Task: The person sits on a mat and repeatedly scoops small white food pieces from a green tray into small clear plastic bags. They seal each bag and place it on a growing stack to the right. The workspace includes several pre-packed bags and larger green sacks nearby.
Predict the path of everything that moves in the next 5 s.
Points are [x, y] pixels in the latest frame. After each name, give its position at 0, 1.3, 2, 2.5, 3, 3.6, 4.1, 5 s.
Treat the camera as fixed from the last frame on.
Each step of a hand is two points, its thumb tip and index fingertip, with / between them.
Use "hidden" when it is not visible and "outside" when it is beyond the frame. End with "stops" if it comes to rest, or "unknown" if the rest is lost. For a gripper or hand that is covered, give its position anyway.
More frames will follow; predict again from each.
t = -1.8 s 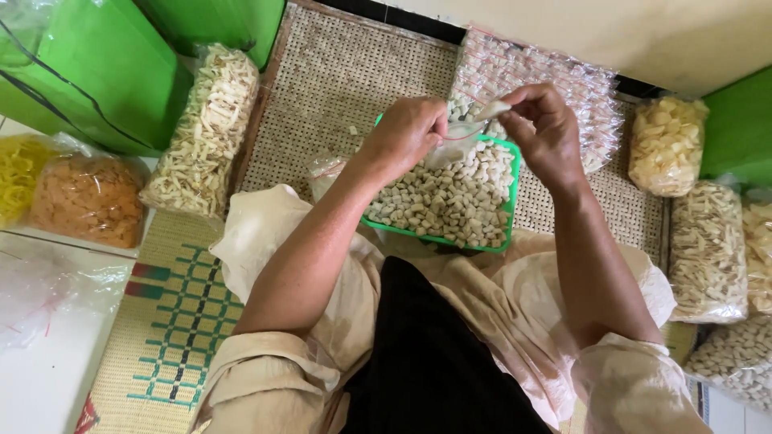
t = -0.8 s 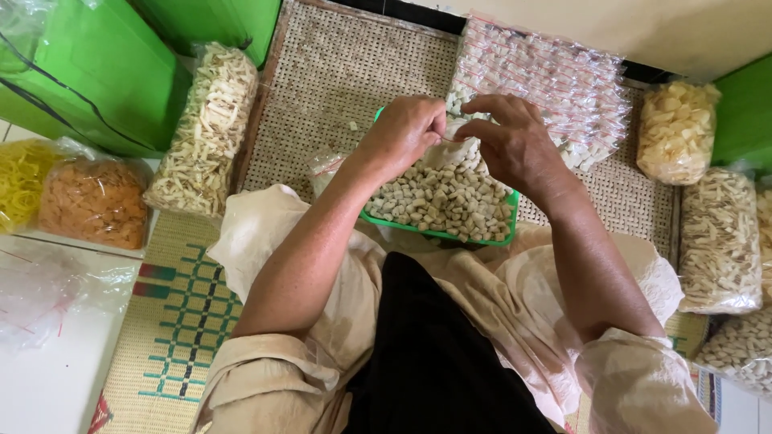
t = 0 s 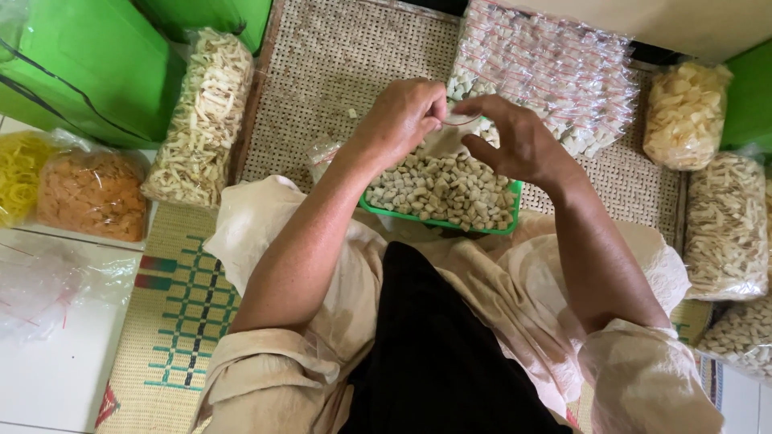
small clear zip bag of white pieces: [449, 133] [460, 121] [452, 119] [453, 110] [449, 110] [450, 107] [450, 98] [453, 118]
left hand: [437, 121]/[438, 121] [445, 115]/[442, 109] [436, 102]/[435, 104] [435, 95]/[432, 96] [431, 95]/[429, 95] [437, 94]/[433, 93] [431, 87]/[427, 85] [439, 105]/[438, 103]
right hand: [465, 142]/[457, 111] [449, 139]/[440, 123] [448, 139]/[443, 118] [468, 164]/[462, 158] [410, 212]/[396, 198] [429, 190]/[425, 182] [429, 149]/[438, 156] [472, 89]/[471, 79]

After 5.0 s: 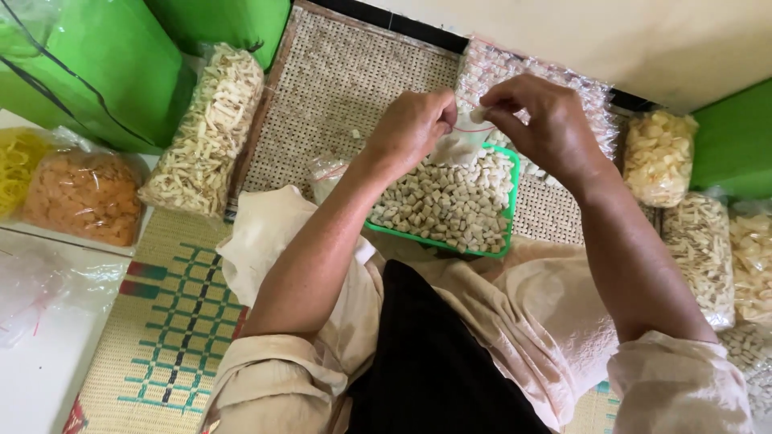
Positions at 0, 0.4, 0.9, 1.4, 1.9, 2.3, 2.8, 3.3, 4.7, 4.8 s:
small clear zip bag of white pieces: [461, 139] [457, 144] [460, 140] [465, 138] [462, 123] [457, 124] [458, 126] [460, 125] [460, 135] [459, 134]
left hand: [449, 126]/[449, 124] [453, 129]/[453, 121] [452, 118]/[450, 120] [455, 122]/[454, 118] [448, 110]/[445, 109] [446, 113]/[442, 113] [441, 114]/[440, 113] [443, 115]/[444, 113] [449, 127]/[450, 123] [447, 125]/[448, 122]
right hand: [484, 113]/[485, 104] [471, 129]/[463, 124] [483, 151]/[484, 112] [475, 141]/[468, 126] [466, 182]/[456, 176] [445, 194]/[444, 189] [445, 196]/[445, 190] [459, 168]/[457, 172] [484, 118]/[473, 110] [492, 120]/[488, 97]

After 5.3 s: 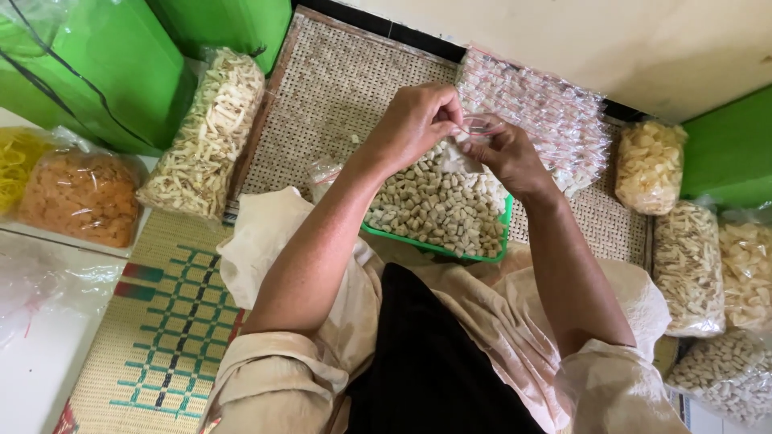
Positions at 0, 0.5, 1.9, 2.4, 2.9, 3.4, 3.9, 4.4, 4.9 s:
small clear zip bag of white pieces: [464, 147] [466, 144] [471, 120] [459, 134] [458, 136] [465, 121] stops
left hand: [453, 126]/[454, 124] [461, 133]/[460, 95] [388, 68]/[373, 39] [372, 75]/[359, 59] [366, 67]/[352, 56] [347, 43]/[329, 20] [326, 121]/[322, 105] [343, 197]/[319, 195] [343, 200]/[327, 185]
right hand: [462, 146]/[457, 136] [455, 148]/[464, 123] [487, 94]/[487, 97] [462, 121]/[464, 122] [464, 121]/[466, 119] [485, 103]/[480, 103] [580, 122]/[579, 115] [725, 206]/[724, 195] [716, 204]/[713, 197]

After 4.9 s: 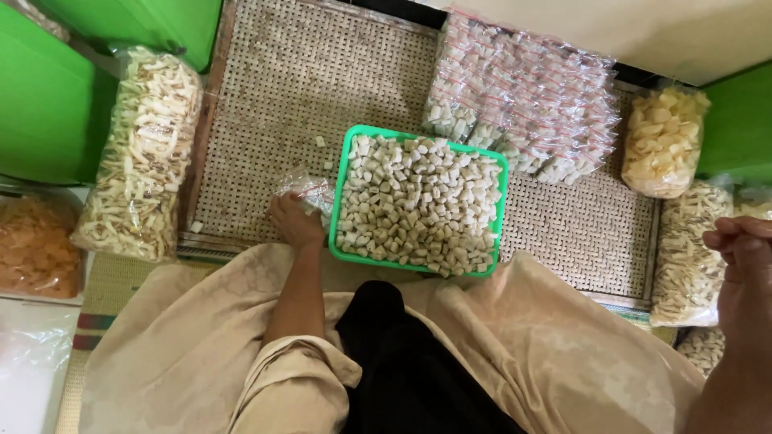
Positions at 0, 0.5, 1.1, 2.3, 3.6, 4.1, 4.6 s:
small clear zip bag with red strip: hidden [307, 197] [305, 186] [451, 236] [460, 212] [443, 229] [437, 215]
left hand: [317, 212]/[296, 198] [300, 210]/[295, 211] [307, 196]/[293, 182] [455, 220]/[448, 217] [450, 224]/[432, 214] [440, 214]/[444, 192] [417, 200]/[420, 203]
right hand: [744, 234]/[742, 227] [734, 231]/[727, 222] [695, 232]/[699, 226] [471, 237]/[473, 216] [490, 218]/[485, 214] [453, 225]/[450, 218] [450, 219]/[455, 216]

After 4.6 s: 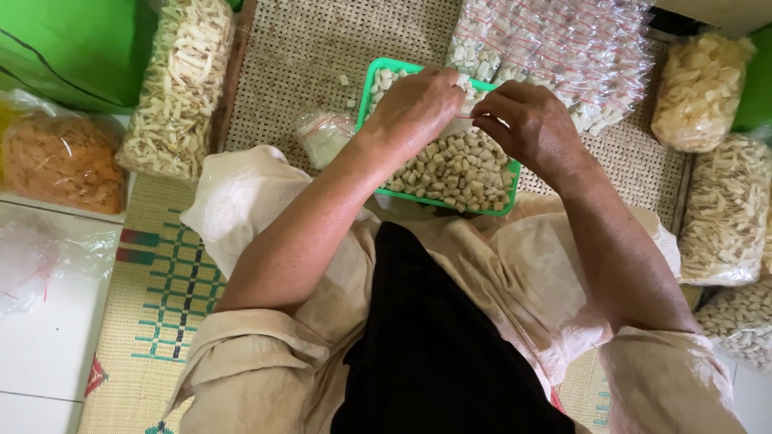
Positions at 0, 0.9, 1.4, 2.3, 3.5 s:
small clear zip bag with red strip: [460, 119] [432, 53] [436, 45] [448, 94] [445, 99]
left hand: [440, 110]/[443, 111] [412, 51]/[407, 33] [402, 60]/[402, 35] [416, 85]/[419, 90] [435, 72]/[439, 73]
right hand: [473, 118]/[477, 114] [418, 155]/[417, 144] [416, 102]/[413, 102] [491, 62]/[493, 35] [440, 104]/[439, 96]

